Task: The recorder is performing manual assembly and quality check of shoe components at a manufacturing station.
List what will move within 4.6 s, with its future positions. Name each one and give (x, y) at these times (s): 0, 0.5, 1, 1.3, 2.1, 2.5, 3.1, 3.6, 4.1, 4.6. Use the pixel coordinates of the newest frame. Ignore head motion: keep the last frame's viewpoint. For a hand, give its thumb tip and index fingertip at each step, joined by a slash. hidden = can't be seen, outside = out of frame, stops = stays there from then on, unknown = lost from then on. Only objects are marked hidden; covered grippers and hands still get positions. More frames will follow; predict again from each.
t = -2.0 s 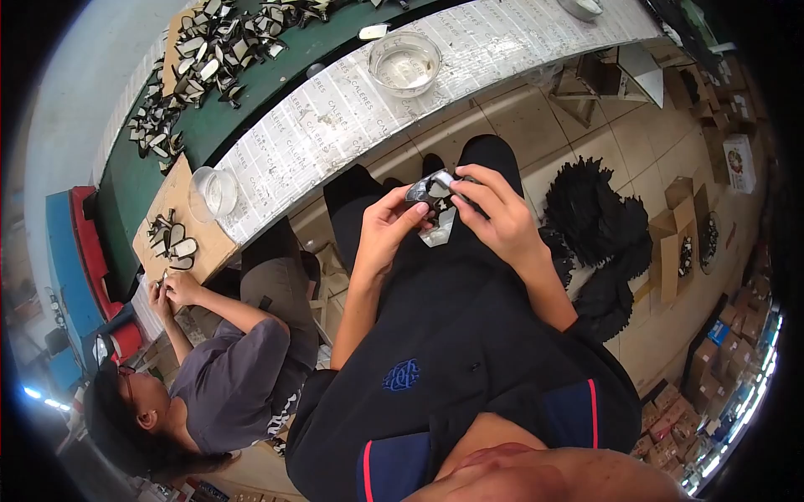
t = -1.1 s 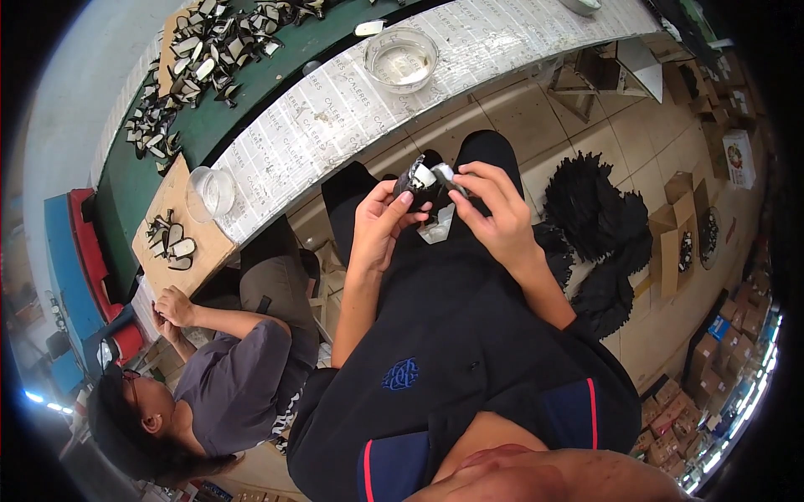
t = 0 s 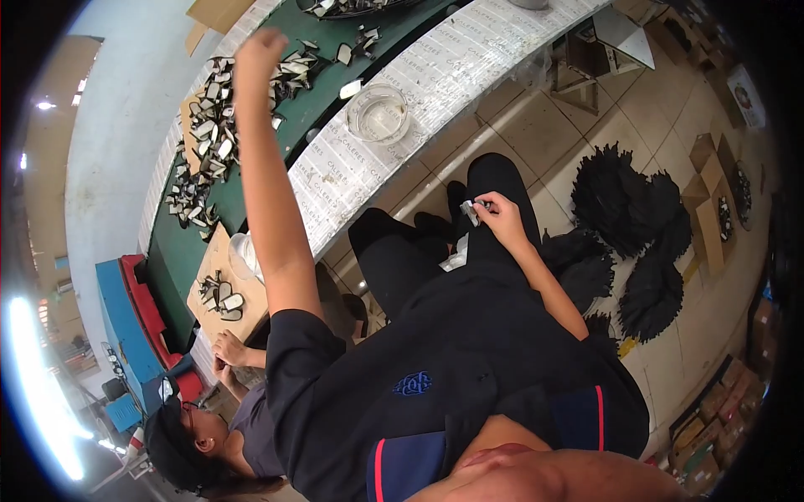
small metal tool with white pad: (474, 210) (469, 210) (468, 211) (497, 213) hidden hidden hidden (745, 267) (475, 205) (474, 210)
black and white shoe heel: (350, 89) (350, 89) (350, 89) (350, 89) (350, 89) (350, 89) (350, 89) (350, 89) (350, 89) (303, 96)
left hand: (289, 35)/(276, 33) (322, 82)/(306, 85) (299, 192)/(331, 171) (307, 271)/(346, 239) (261, 333)/(276, 299) (260, 315)/(269, 278) (241, 253)/(239, 196) (181, 328)/(151, 296) (327, 107)/(329, 90) (305, 102)/(297, 97)
right hand: (476, 207)/(478, 201) (472, 206)/(473, 202) (475, 202)/(474, 199) (507, 201)/(501, 205) (733, 189)/(704, 157) (707, 212)/(670, 160) (738, 202)/(716, 155) (722, 191)/(673, 98) (488, 203)/(479, 187) (483, 210)/(477, 197)

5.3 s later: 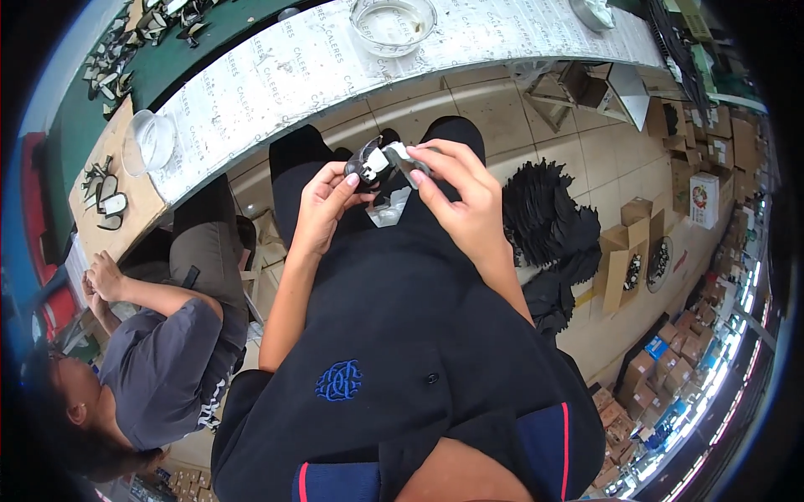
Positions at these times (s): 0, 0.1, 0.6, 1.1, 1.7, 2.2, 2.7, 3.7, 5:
small metal tool with white pad: (403, 159) (403, 162) (410, 166) (411, 169) (420, 158) (432, 156) (419, 155) (442, 145) (457, 161)
black and white shoe heel: (368, 163) (369, 160) (384, 160) (383, 160) (393, 161) (394, 152) (389, 152) (353, 128) hidden
left hand: (353, 174)/(361, 170) (357, 171)/(365, 165) (368, 169)/(378, 158) (368, 166)/(377, 157) (379, 172)/(383, 160) (370, 163)/(376, 158) (362, 161)/(369, 158) (330, 148)/(333, 143) outside
right hand: (419, 176)/(415, 152) (419, 181)/(415, 155) (413, 191)/(408, 166) (423, 182)/(419, 157) (424, 178)/(420, 153) (445, 168)/(445, 142) (426, 173)/(429, 149) (464, 150)/(460, 131) (467, 162)/(467, 150)

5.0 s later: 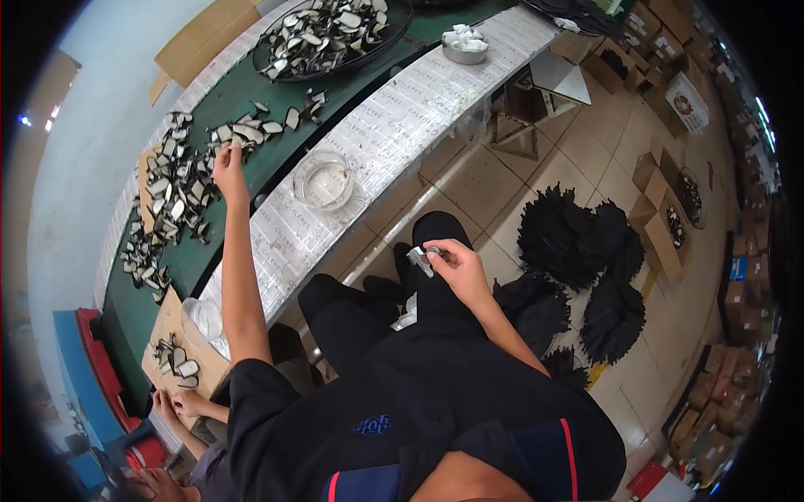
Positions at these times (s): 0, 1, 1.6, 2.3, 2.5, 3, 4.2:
small metal tool with white pad: (423, 259) (386, 280) (387, 285) (385, 285) (386, 286) (381, 277) (375, 283)
black and white shoe heel: (234, 144) (367, 281) stops
left hand: (233, 144)/(235, 143) (359, 288)/(364, 281) (362, 288)/(367, 280) (363, 287)/(367, 279) (363, 287)/(367, 279) (364, 289)/(367, 280) (352, 287)/(364, 277)
right hand: (431, 255)/(427, 246) (400, 291)/(390, 276) (393, 297)/(381, 283) (391, 298)/(381, 285) (392, 297)/(383, 283) (395, 284)/(385, 271) (385, 293)/(378, 277)

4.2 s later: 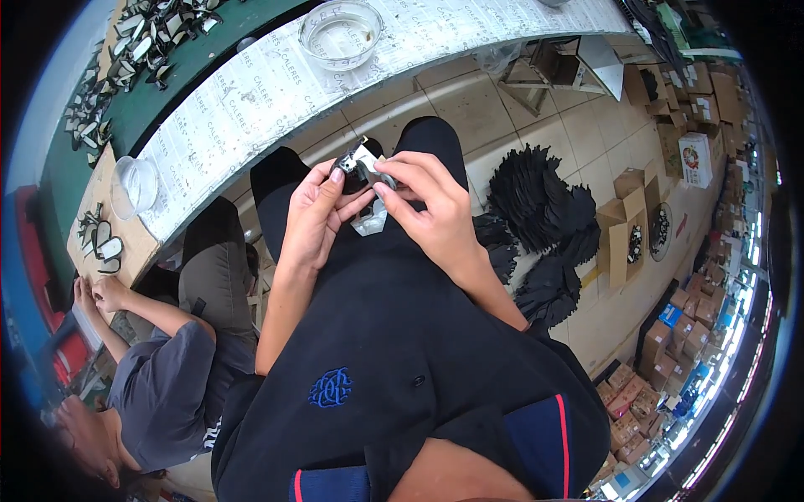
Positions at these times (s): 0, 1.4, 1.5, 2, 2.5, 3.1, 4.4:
small metal tool with white pad: (376, 173) (427, 150) (416, 153) (450, 154) outside outside outside
pile of black and white shoe heels: (151, 40) (151, 40) (151, 40) (151, 40) (151, 40) outside outside
right hand: (384, 189)/(383, 166) (432, 165)/(435, 144) (430, 166)/(433, 146) (455, 164)/(460, 147) outside outside outside

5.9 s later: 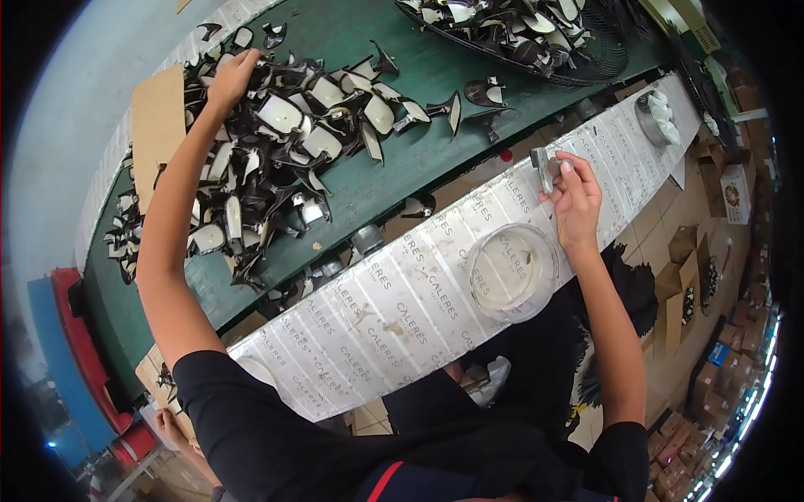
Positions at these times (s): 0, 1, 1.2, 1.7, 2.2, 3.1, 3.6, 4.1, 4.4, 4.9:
small metal tool with white pad: (545, 169) (533, 159) (536, 162) (561, 159) (567, 428) (544, 444) (550, 462) (548, 441) (560, 426) (578, 428)
black and white shoe heel: hidden hidden (268, 116) (410, 299) (518, 407) (518, 419) (515, 420) (520, 418) stops
pile of black and white shoe heels: (279, 144) (339, 189) (351, 352) stops
left hand: (262, 51)/(263, 50) (288, 108)/(289, 109) (275, 106)/(271, 99) (372, 313)/(405, 282) (504, 422)/(508, 397) (513, 435)/(514, 408) (509, 434)/(511, 408) (516, 431)/(517, 406) (515, 429)/(515, 404) (510, 429)/(518, 409)
right hand: (569, 167)/(560, 157) (560, 160)/(551, 150) (559, 160)/(549, 150) (578, 161)/(568, 149) (571, 434)/(579, 428) (538, 450)/(545, 453) (558, 462)/(566, 455) (543, 446)/(551, 446) (553, 433)/(562, 430) (582, 430)/(593, 422)

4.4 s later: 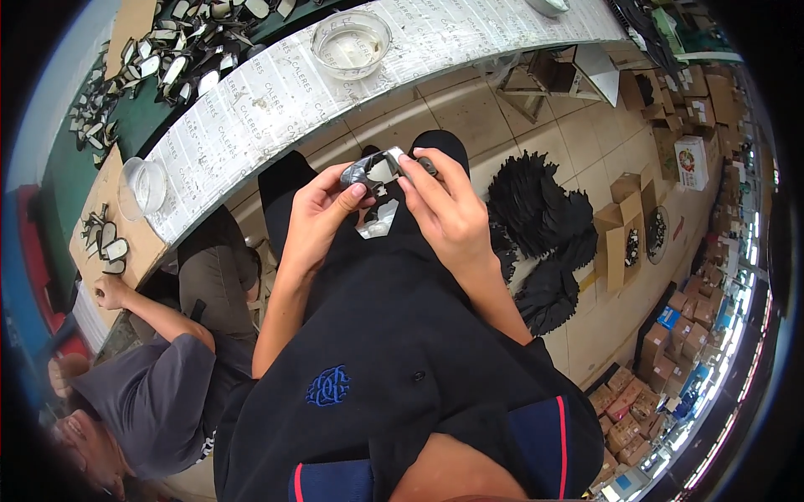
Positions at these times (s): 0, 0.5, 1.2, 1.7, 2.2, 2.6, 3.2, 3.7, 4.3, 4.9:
small metal tool with white pad: (406, 163) (426, 159) (411, 153) (394, 168) (412, 154) (406, 168) (461, 151) (481, 167) (477, 163) (436, 149)
black and white shoe heel: (369, 174) (370, 173) (371, 170) (367, 166) (368, 163) (366, 169) (338, 126) hidden hidden hidden
black and white shoe heel: hidden hidden hidden hidden hidden hidden hidden hidden outside (282, 104)
left hand: (360, 185)/(364, 166) (351, 179)/(366, 169) (355, 178)/(366, 167) (349, 169)/(364, 164) (344, 165)/(361, 162) (343, 167)/(362, 164) (314, 138)/(315, 122) unknown
right hand: (406, 186)/(405, 162) (438, 171)/(443, 148) (419, 171)/(422, 147) (400, 186)/(405, 159) (419, 174)/(423, 151) (417, 185)/(420, 160) (464, 165)/(473, 145) (476, 178)/(487, 161) (476, 176)/(487, 159) (442, 163)/(448, 144)

